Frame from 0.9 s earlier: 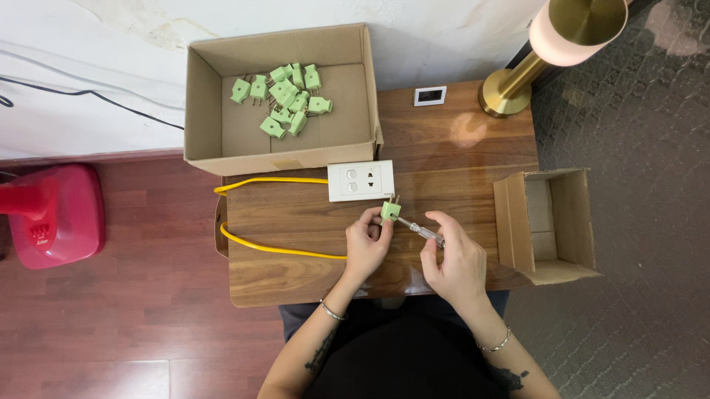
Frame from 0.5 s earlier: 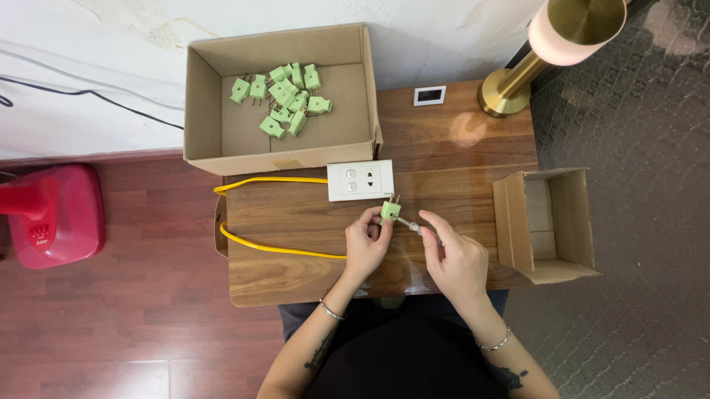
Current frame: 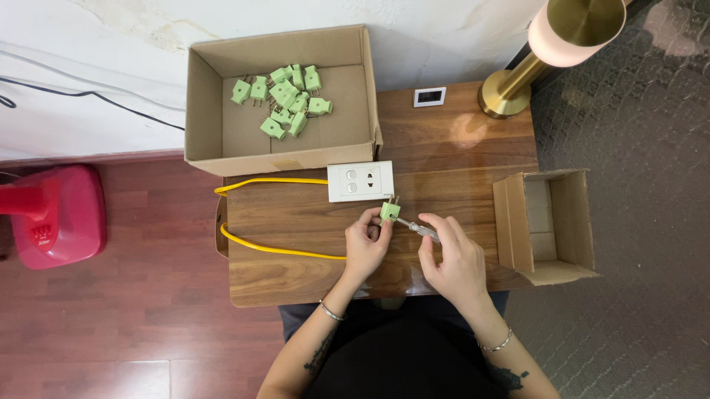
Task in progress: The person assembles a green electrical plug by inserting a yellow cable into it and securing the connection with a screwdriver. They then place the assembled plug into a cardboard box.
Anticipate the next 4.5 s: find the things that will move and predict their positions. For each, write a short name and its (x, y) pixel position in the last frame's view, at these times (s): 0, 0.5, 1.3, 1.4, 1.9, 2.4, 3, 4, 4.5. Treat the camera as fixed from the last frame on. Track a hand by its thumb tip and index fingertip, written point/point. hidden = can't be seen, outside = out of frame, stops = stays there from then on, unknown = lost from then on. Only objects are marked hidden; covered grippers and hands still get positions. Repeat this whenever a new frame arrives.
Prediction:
right hand: (424, 237)/(415, 218) (418, 232)/(421, 225) (420, 232)/(421, 222) (423, 234)/(423, 225) (419, 232)/(421, 222) (418, 230)/(424, 230) (422, 239)/(424, 233) stops

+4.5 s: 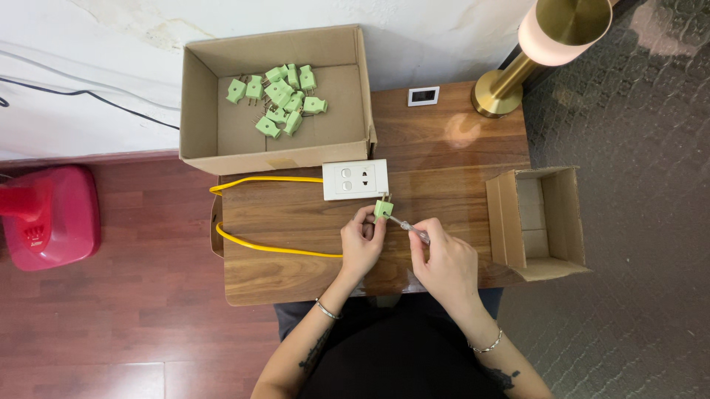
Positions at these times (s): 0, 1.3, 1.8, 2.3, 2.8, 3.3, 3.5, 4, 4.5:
clear-handled screwdriver: (409, 228) (410, 232) (408, 231) (405, 230) (411, 232) (438, 207) stops
right hand: (408, 234)/(413, 232) (410, 240)/(411, 236) (410, 239)/(411, 235) (402, 234)/(410, 236) (411, 234)/(419, 239) (441, 217)/(448, 215) (437, 214)/(444, 216) (428, 216)/(432, 211) (381, 222)/(375, 216)

